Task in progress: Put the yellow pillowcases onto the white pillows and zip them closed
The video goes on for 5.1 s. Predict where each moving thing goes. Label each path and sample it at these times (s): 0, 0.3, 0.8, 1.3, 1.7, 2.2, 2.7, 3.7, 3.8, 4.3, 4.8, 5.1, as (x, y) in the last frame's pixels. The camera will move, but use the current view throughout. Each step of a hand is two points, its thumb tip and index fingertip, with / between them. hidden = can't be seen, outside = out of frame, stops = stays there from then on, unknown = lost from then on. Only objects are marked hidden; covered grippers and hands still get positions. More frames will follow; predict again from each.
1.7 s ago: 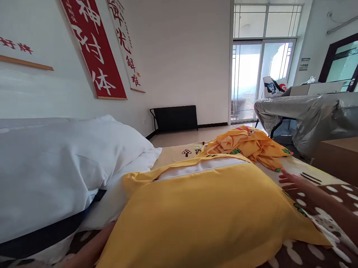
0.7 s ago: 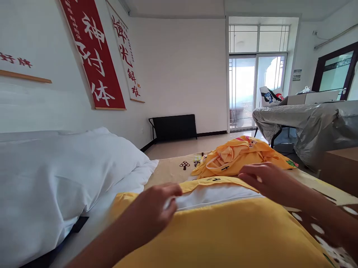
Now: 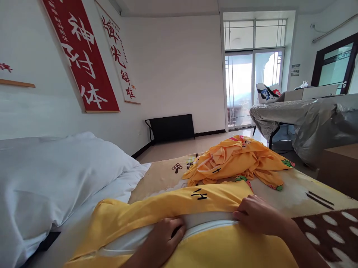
pillow in yellow pillowcase: (193, 238) (193, 239) (182, 228) (181, 234) (185, 233) (185, 233) (187, 236) (179, 240) stops
left hand: (188, 224)/(185, 239) (201, 212)/(199, 218) (251, 256)/(248, 256) (255, 248)/(249, 249) (256, 234)/(253, 218) (247, 210)/(248, 214) unknown
right hand: (237, 211)/(246, 226) (237, 224)/(242, 235) (242, 213)/(239, 214) (249, 197)/(242, 194) (253, 192)/(245, 188) (248, 190)/(241, 185) (248, 190)/(241, 183) (253, 190)/(243, 183) stops

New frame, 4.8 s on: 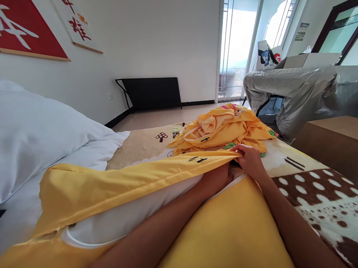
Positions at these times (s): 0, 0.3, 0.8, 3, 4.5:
left hand: (230, 172)/(235, 157) (231, 172)/(234, 162) (230, 170)/(235, 157) (235, 164)/(239, 158) (232, 164)/(235, 156)

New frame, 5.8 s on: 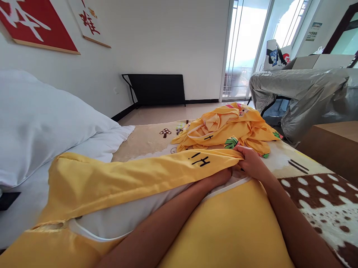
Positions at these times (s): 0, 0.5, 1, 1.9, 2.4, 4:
pillow in yellow pillowcase: (162, 207) (164, 205) (164, 207) (165, 196) (164, 195) (162, 193)
left hand: (235, 161)/(238, 156) (236, 161)/(241, 153) (236, 163)/(238, 155) (238, 167)/(241, 159) (236, 169)/(244, 159) (233, 159)/(234, 152)

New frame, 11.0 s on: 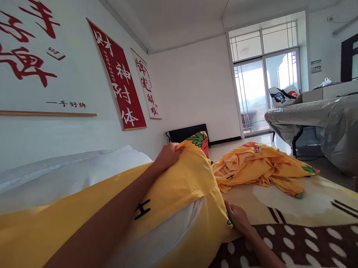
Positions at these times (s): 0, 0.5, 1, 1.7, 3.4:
pillow in yellow pillowcase: (140, 208) (132, 228) (125, 235) (107, 244) (120, 233)
left hand: (183, 147)/(180, 154) (204, 167)/(200, 170) (140, 208)/(135, 213) (139, 196)/(127, 201) (203, 254)/(212, 240)
right hand: (225, 200)/(227, 217) (231, 228)/(217, 197) (224, 229)/(225, 227) (195, 260)/(196, 254) (215, 230)/(220, 240)

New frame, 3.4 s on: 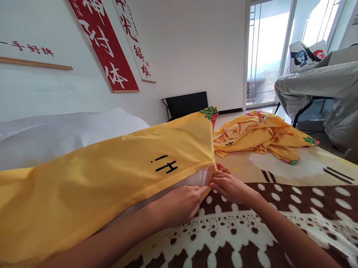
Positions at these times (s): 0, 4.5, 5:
pillow in yellow pillowcase: (115, 186) (134, 175) (136, 176)
right hand: (211, 186)/(215, 193) (217, 178)/(217, 173) (222, 177)/(219, 175)

